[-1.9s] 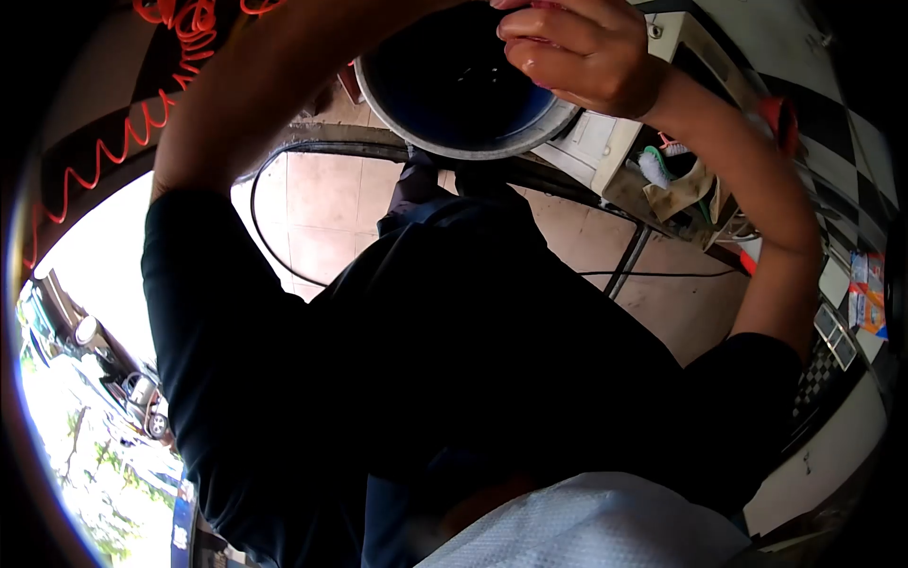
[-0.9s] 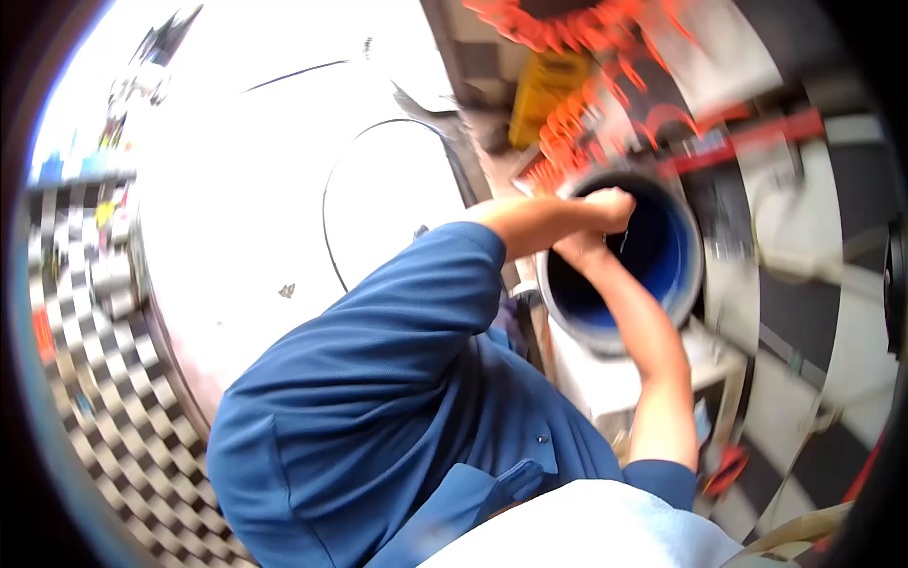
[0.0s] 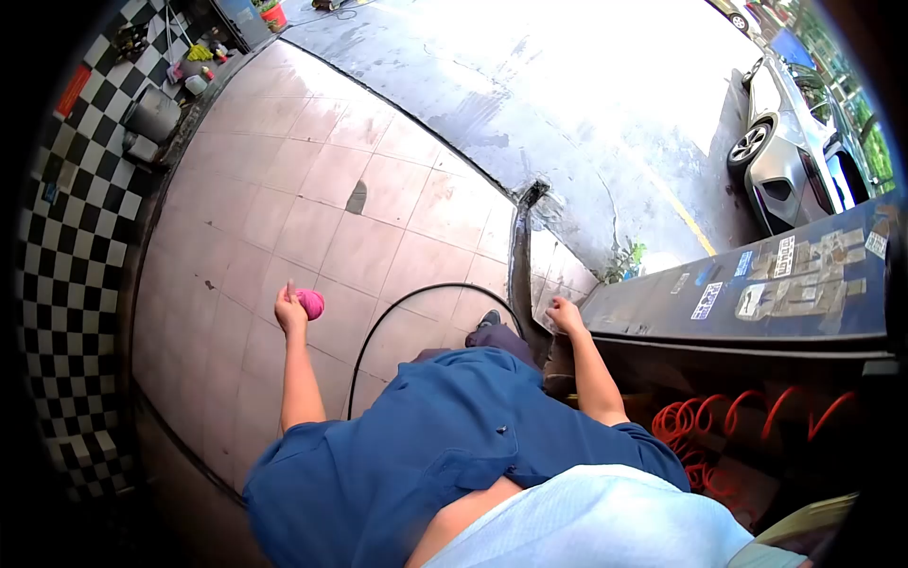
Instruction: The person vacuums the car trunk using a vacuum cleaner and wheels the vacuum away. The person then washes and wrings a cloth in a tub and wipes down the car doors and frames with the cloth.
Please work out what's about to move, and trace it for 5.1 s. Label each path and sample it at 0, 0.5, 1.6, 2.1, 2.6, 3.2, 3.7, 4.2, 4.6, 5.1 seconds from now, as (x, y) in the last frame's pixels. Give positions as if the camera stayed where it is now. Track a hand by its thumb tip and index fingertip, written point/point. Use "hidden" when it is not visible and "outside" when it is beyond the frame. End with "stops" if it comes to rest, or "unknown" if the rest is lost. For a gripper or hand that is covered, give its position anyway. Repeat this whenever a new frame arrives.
pink cleaning cloth: (308, 304) (349, 147) outside outside outside outside outside outside outside outside
left hand: (291, 280)/(287, 287) (318, 104)/(323, 123) outside outside outside outside outside outside outside outside
right hand: (548, 311)/(554, 298) (491, 105)/(488, 99) outside outside outside outside outside outside outside outside

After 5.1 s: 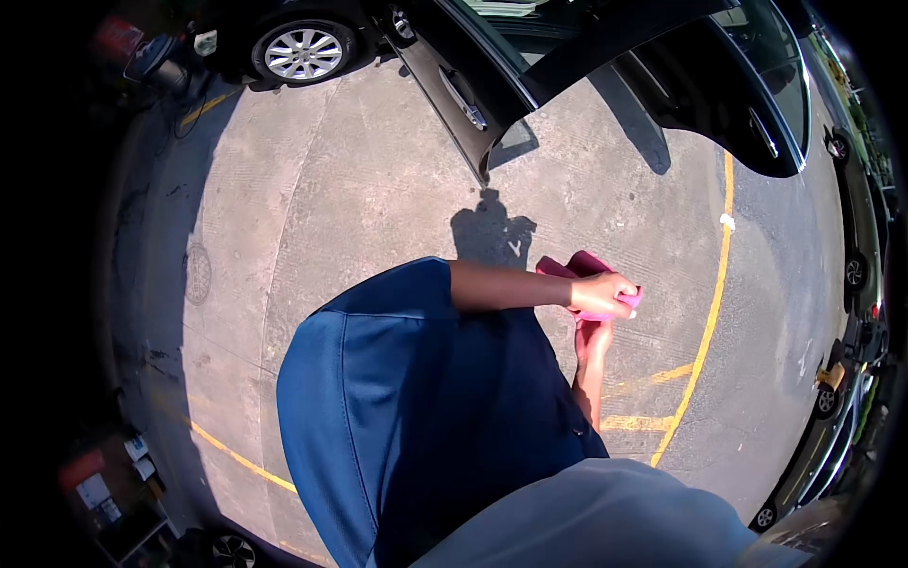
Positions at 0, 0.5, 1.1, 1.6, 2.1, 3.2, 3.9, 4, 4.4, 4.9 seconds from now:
pink cleaning cloth: (590, 278) (669, 135) (661, 30) outside outside hidden outside outside outside outside
left hand: (630, 317)/(616, 305) (695, 185)/(694, 181) (604, 17)/(598, 22) (535, 10)/(529, 15) outside outside outside outside outside (479, 9)/(478, 15)
right hand: (610, 304)/(601, 292) (683, 135)/(673, 131) (665, 18)/(660, 18) outside outside outside outside outside outside outside

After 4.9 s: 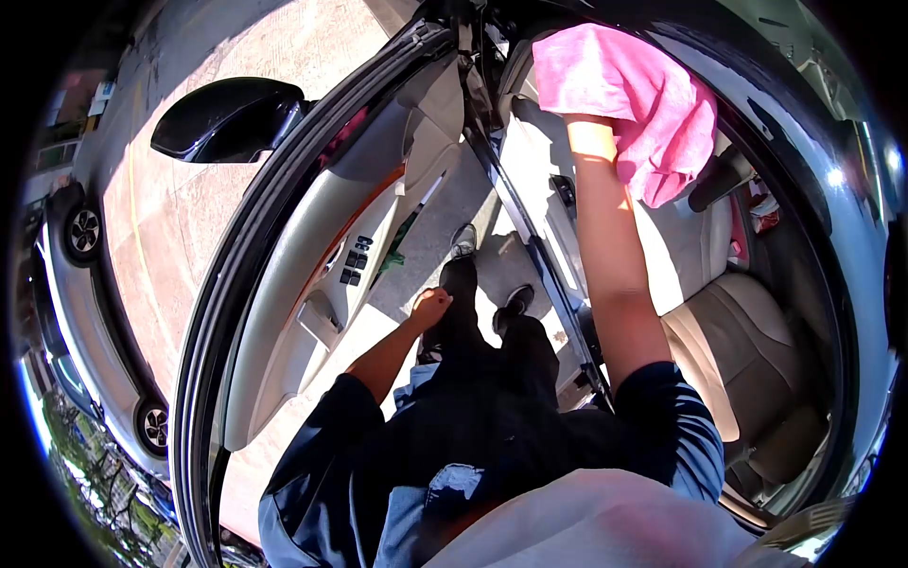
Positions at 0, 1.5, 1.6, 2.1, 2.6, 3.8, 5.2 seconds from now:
pink cleaning cloth: (636, 102) (512, 127) (504, 106) (558, 211) (560, 237) (608, 378) (643, 434)
left hand: (453, 299)/(445, 299) (467, 300)/(459, 290) (465, 298)/(458, 288) (461, 307)/(457, 295) (456, 324)/(451, 313) (469, 270)/(463, 262) (467, 272)/(462, 266)
right hand: (549, 54)/(564, 32) (504, 125)/(515, 115) (492, 107)/(503, 100) (549, 232)/(561, 216) (529, 239)/(534, 224) (604, 375)/(612, 376) (638, 429)/(648, 430)

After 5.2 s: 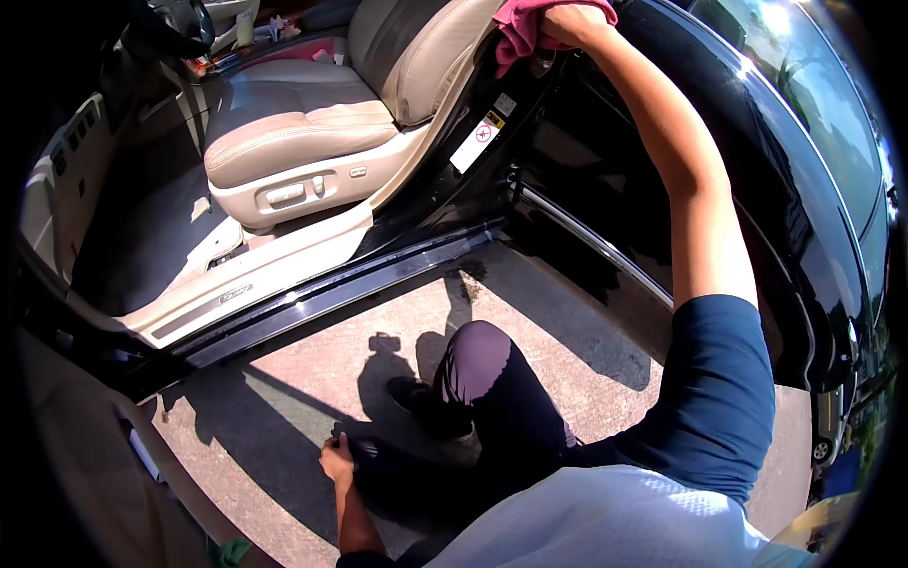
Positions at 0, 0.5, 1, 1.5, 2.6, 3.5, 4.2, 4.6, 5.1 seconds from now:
pink cleaning cloth: (536, 24) (522, 84) (471, 186) (497, 193) (374, 275) (144, 386) (134, 363) (141, 387) (152, 422)
left hand: (342, 436)/(337, 443) (345, 429)/(339, 435) (343, 433)/(338, 440) (339, 440)/(336, 446) (339, 458)/(332, 463) outside stops
right hand: (529, 31)/(528, 21) (530, 97)/(518, 81) (453, 209)/(459, 189) (454, 208)/(470, 179) (378, 293)/(357, 278) (134, 420)/(120, 413) (139, 388)/(130, 382) (189, 477)/(178, 486) (139, 408)/(130, 407)

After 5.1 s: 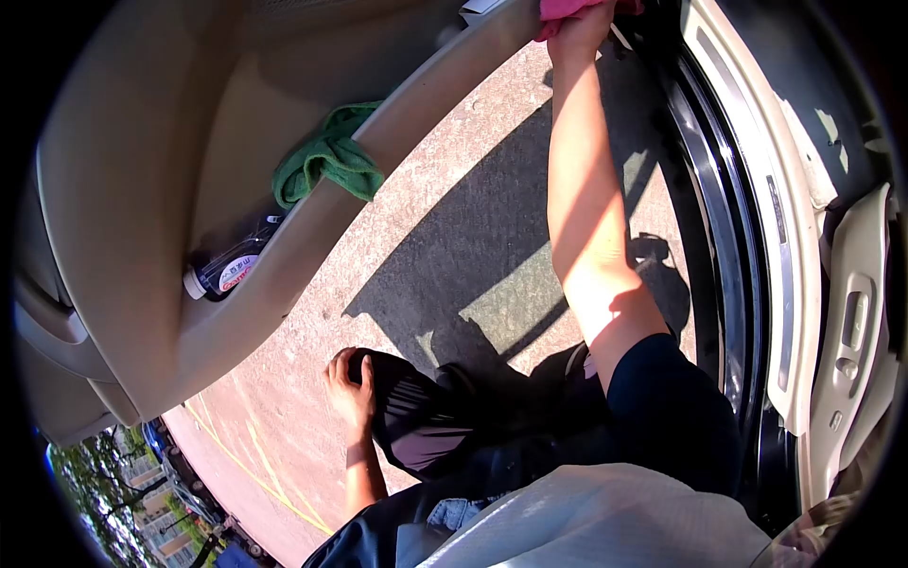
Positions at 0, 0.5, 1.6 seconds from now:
pink cleaning cloth: (575, 11) (518, 83) (298, 305)
left hand: (365, 359)/(353, 351) (345, 403)/(329, 395) (279, 410)/(281, 404)
right hand: outside (504, 77)/(490, 60) (278, 285)/(260, 280)

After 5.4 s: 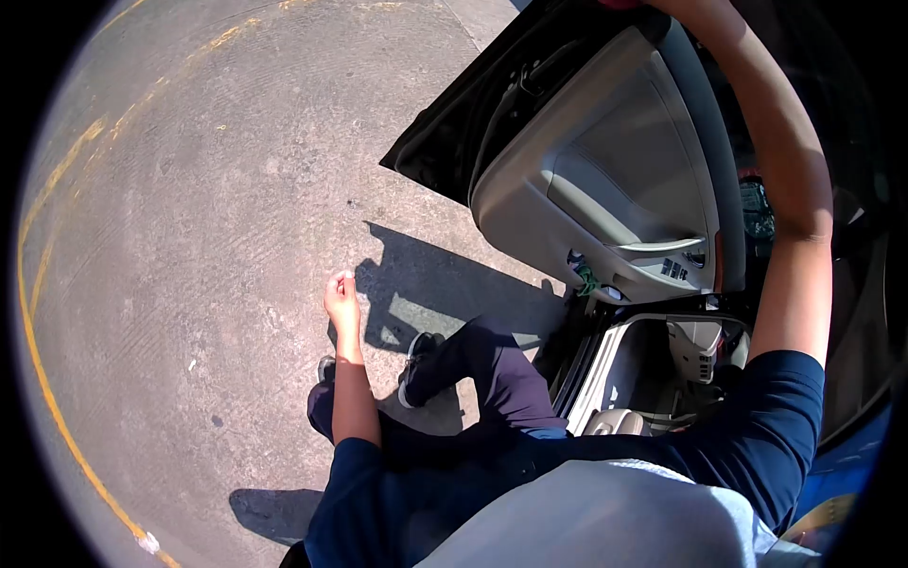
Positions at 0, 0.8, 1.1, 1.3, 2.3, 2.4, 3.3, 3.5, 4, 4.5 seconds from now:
pink cleaning cloth: hidden (472, 103) (470, 81) (486, 26) hidden hidden hidden hidden (772, 280) (727, 293)

